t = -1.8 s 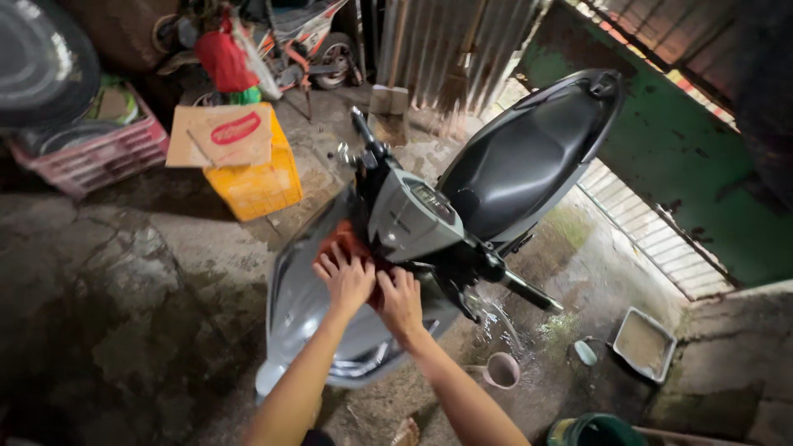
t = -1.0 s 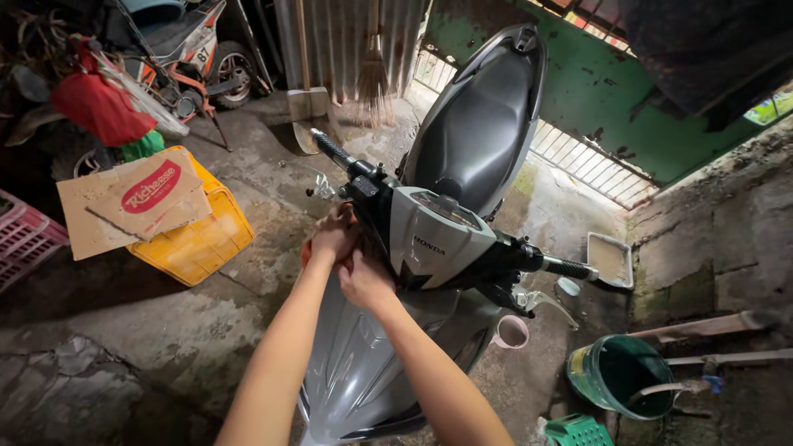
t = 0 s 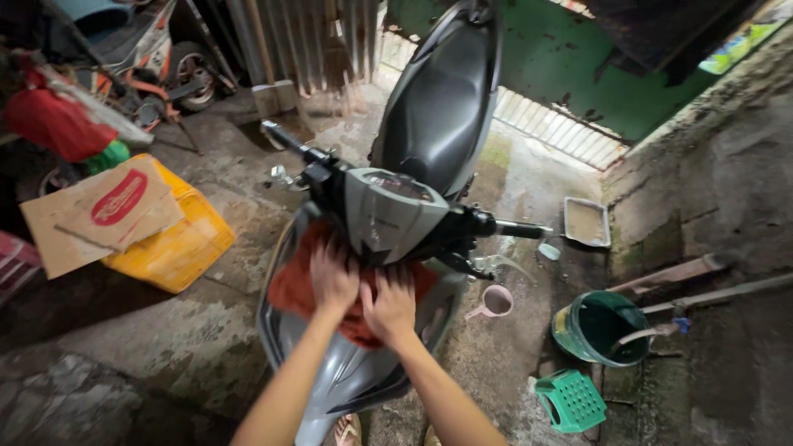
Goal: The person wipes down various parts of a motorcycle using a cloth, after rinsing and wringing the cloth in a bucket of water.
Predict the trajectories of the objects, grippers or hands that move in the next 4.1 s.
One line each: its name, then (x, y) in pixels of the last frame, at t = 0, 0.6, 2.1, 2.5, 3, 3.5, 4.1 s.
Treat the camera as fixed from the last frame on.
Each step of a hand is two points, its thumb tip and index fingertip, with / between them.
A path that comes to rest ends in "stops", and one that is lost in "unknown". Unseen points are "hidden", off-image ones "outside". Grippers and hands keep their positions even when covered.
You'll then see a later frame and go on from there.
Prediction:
orange cloth: (347, 287) (377, 303) (441, 234) (444, 215) (442, 216) (391, 279) (310, 287)
left hand: (352, 255)/(346, 238) (434, 286)/(425, 254) (453, 259)/(441, 225) (472, 240)/(463, 212) (472, 242)/(449, 214) (378, 282)/(327, 281) (334, 280)/(310, 268)
right hand: (365, 283)/(379, 271) (427, 262)/(430, 262) (445, 229)/(464, 213) (461, 236)/(475, 207) (472, 234)/(479, 219) (403, 278)/(407, 280) (347, 291)/(334, 271)

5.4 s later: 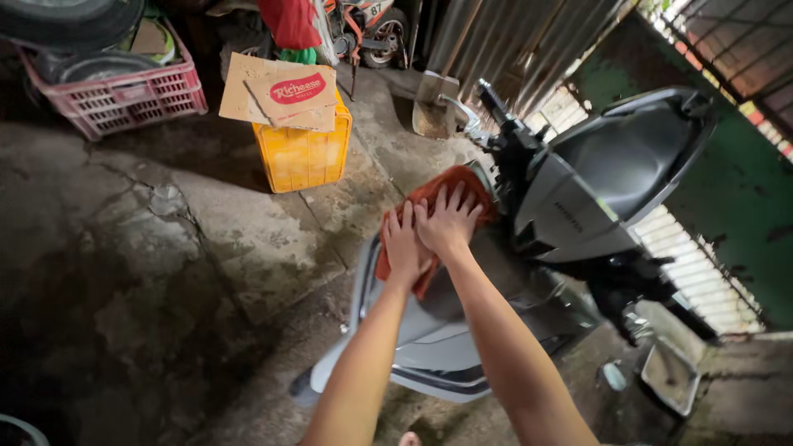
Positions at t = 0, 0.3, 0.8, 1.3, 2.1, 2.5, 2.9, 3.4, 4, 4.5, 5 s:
orange cloth: (434, 221) (391, 265) (409, 224) (390, 310) (454, 351) (515, 330) (489, 360) (543, 361) (458, 378) (507, 386) (540, 355)
left hand: (436, 240)/(422, 202) (393, 306)/(374, 273) (409, 228)/(396, 197) (380, 352)/(355, 316) (446, 387)/(459, 346) (566, 372)/(587, 333) (475, 416)/(497, 379) (547, 411)/(586, 380) (474, 409)/(490, 394) (522, 423)/(540, 398) (563, 362)/(568, 326)
right hand: (420, 206)/(447, 186) (363, 275)/(379, 248) (406, 216)/(419, 195) (365, 347)/(377, 312) (462, 373)/(490, 362) (584, 336)/(590, 333) (506, 386)/(543, 385) (598, 372)/(577, 345) (508, 390)/(488, 367) (552, 384)/(539, 364) (575, 331)/(604, 309)

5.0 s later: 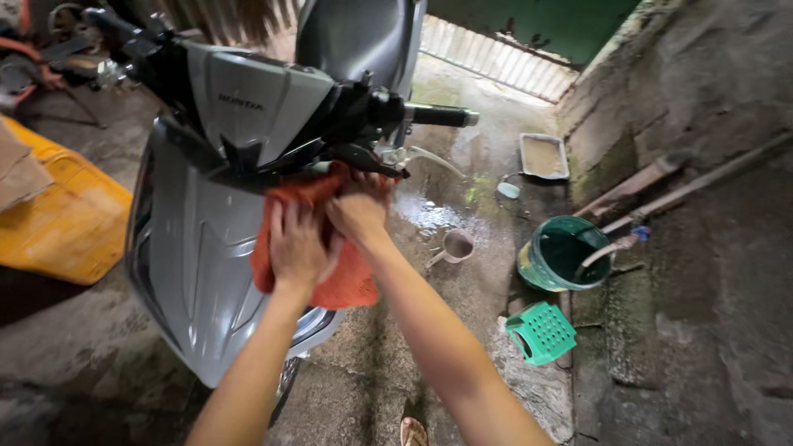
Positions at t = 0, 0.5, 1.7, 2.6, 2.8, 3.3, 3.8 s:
orange cloth: (320, 242) (294, 294) (260, 247) (222, 219) (204, 231) (158, 114) (257, 108)
left hand: (340, 231)/(323, 199) (295, 314)/(282, 291) (249, 256)/(217, 237) (214, 188)/(209, 180) (196, 225)/(178, 204) (229, 123)/(209, 101) (291, 65)/(287, 71)
right hand: (333, 197)/(341, 160) (295, 305)/(302, 256) (255, 258)/(258, 232) (185, 165)/(206, 138) (180, 226)/(178, 182) (178, 102)/(147, 63) (261, 18)/(283, 26)

